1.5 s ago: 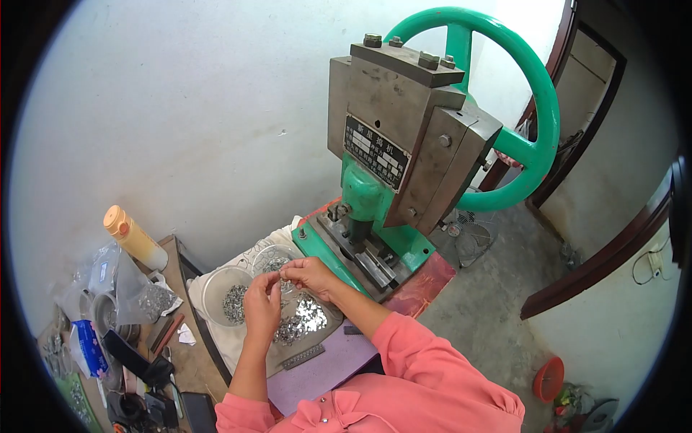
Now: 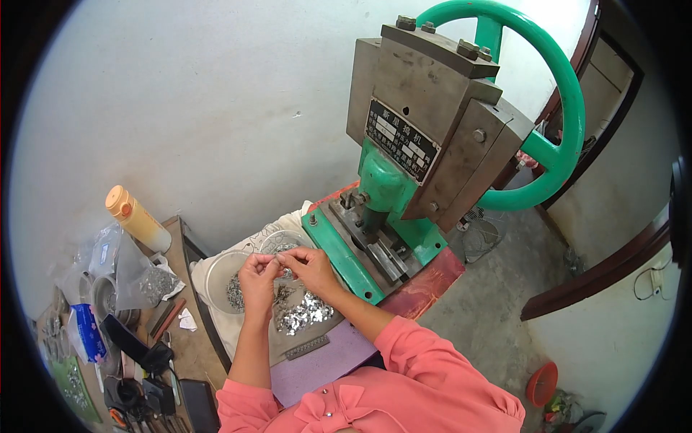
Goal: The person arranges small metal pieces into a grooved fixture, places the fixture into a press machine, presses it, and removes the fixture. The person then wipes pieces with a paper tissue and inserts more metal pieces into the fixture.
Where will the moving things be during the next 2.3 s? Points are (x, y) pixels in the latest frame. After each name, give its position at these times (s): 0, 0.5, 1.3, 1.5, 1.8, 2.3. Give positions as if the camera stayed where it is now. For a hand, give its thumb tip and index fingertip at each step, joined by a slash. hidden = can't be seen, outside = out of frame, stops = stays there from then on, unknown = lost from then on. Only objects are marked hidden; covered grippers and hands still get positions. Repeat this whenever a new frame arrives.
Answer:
left hand: (275, 258)/(273, 259) (278, 270)/(274, 260) (295, 362)/(287, 348) (293, 361)/(286, 350) stops
right hand: (278, 257)/(276, 258) (282, 256)/(281, 259) (292, 335)/(295, 332) (293, 338)/(295, 335) (286, 339)/(287, 336) (283, 340)/(282, 337)

